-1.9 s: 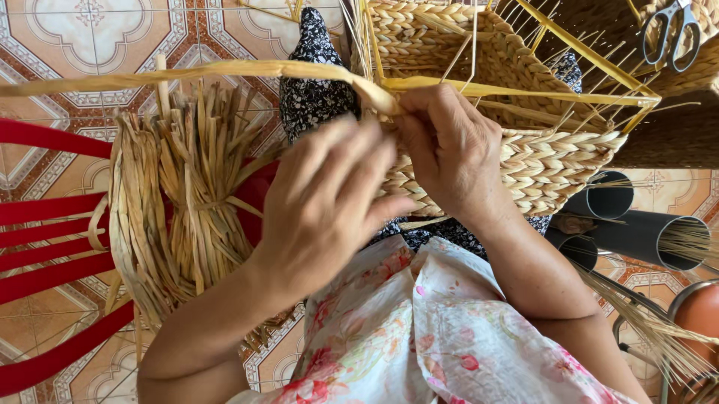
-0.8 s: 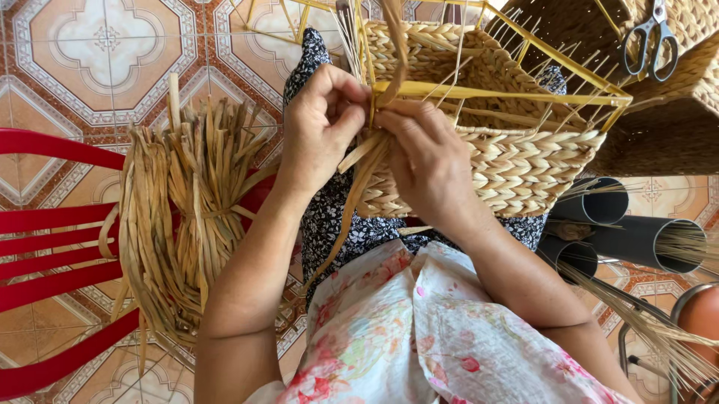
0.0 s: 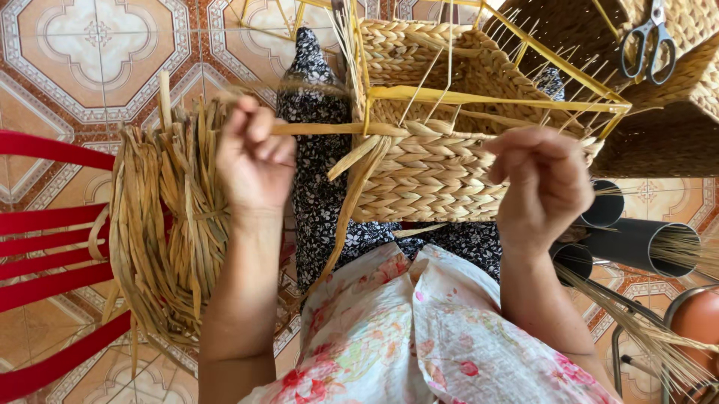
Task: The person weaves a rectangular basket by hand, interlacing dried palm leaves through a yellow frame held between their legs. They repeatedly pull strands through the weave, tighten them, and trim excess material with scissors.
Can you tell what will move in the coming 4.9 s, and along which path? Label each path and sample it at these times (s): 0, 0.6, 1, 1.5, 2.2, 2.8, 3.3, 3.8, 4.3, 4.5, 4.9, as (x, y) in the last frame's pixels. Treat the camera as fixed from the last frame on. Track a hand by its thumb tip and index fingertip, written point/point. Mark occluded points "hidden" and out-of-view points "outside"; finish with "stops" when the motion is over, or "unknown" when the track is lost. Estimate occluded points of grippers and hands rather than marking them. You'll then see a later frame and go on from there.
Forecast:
woven basket with yellow frame: (472, 132) (469, 127) (469, 127) (472, 131) (510, 127) (408, 129) (406, 131) (398, 126) (400, 124) (400, 124) (404, 119)
dried palm leaf strand: (294, 129) (250, 115) (237, 126) (360, 129) (381, 121) (481, 215) (479, 214) (464, 204) (479, 224) (475, 231) (487, 214)
dried palm leaf strand: (345, 219) (343, 220) (364, 174) (360, 174) (355, 173) (430, 230) (436, 228) (423, 220) (545, 175) (541, 149) (365, 141)
left hand: (229, 107)/(237, 103) (289, 223)/(246, 212) (388, 194)/(355, 133) (352, 131)/(347, 119) (318, 84)/(326, 64) (272, 122)/(276, 120) (284, 132)/(279, 126) (468, 147)/(473, 145) (573, 129)/(560, 126) (568, 156)/(593, 117) (463, 126)/(466, 113)
right hand: (515, 144)/(511, 137) (392, 126)/(390, 122) (393, 126)/(393, 124) (396, 130)/(393, 131) (521, 103)/(524, 102) (588, 122)/(594, 108) (555, 138)/(559, 129) (554, 125)/(564, 120) (563, 116)/(565, 113) (552, 114)/(548, 117) (560, 117)/(560, 117)

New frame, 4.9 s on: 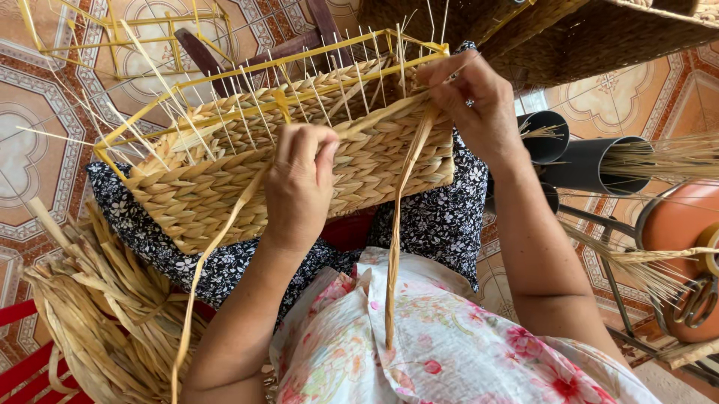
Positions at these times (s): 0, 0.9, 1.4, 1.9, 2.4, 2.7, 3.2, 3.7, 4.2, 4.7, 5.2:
dried palm leaf strand: (397, 219) (351, 43) (383, 79) (286, 154) (371, 119) (325, 222) (368, 149) (380, 130) (369, 143) (281, 68) (355, 93)
dried palm leaf strand: (242, 202) (321, 202) (381, 219) (346, 166) (304, 101) (351, 122) (296, 157) (223, 163) (223, 163) (209, 180) (157, 237)
left hand: (338, 139)/(331, 128) (368, 93)/(389, 90) (410, 110)/(402, 99) (377, 144)/(370, 99) (312, 93)/(350, 109) (383, 97)/(389, 85) (344, 134)/(336, 113) (372, 170)/(354, 115) (340, 159)/(339, 148) (379, 138)/(359, 124) (395, 118)/(392, 119)
right hand: (435, 82)/(435, 82) (411, 80)/(413, 74) (413, 81)/(410, 84) (424, 60)/(422, 57) (391, 95)/(390, 89) (404, 82)/(405, 73) (393, 88)/(387, 94) (410, 64)/(408, 66) (386, 104)/(374, 93) (378, 103)/(384, 95) (389, 89)/(388, 91)

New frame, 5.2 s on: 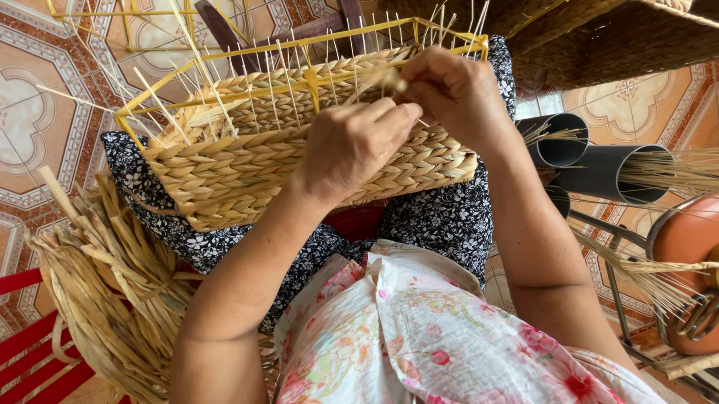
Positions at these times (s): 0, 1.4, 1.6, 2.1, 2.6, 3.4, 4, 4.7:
dried palm leaf strand: (376, 81) hidden hidden (342, 164) hidden hidden hidden hidden
dried palm leaf strand: (169, 211) (292, 31) (289, 48) (324, 129) (355, 111) (287, 104) (358, 121) (253, 171)
left hand: (414, 110)/(411, 110) (379, 90)/(377, 91) (390, 97)/(381, 95) (300, 137)/(301, 138) (336, 129)/(338, 112) (351, 121)/(335, 102) (323, 150)/(311, 120) (343, 110)/(346, 86)
right hand: (409, 80)/(408, 82) (392, 90)/(395, 79) (397, 86)/(398, 80) (390, 84)/(392, 86) (377, 102)/(371, 92) (369, 91)/(363, 93) (383, 78)/(378, 76) (359, 95)/(359, 90)

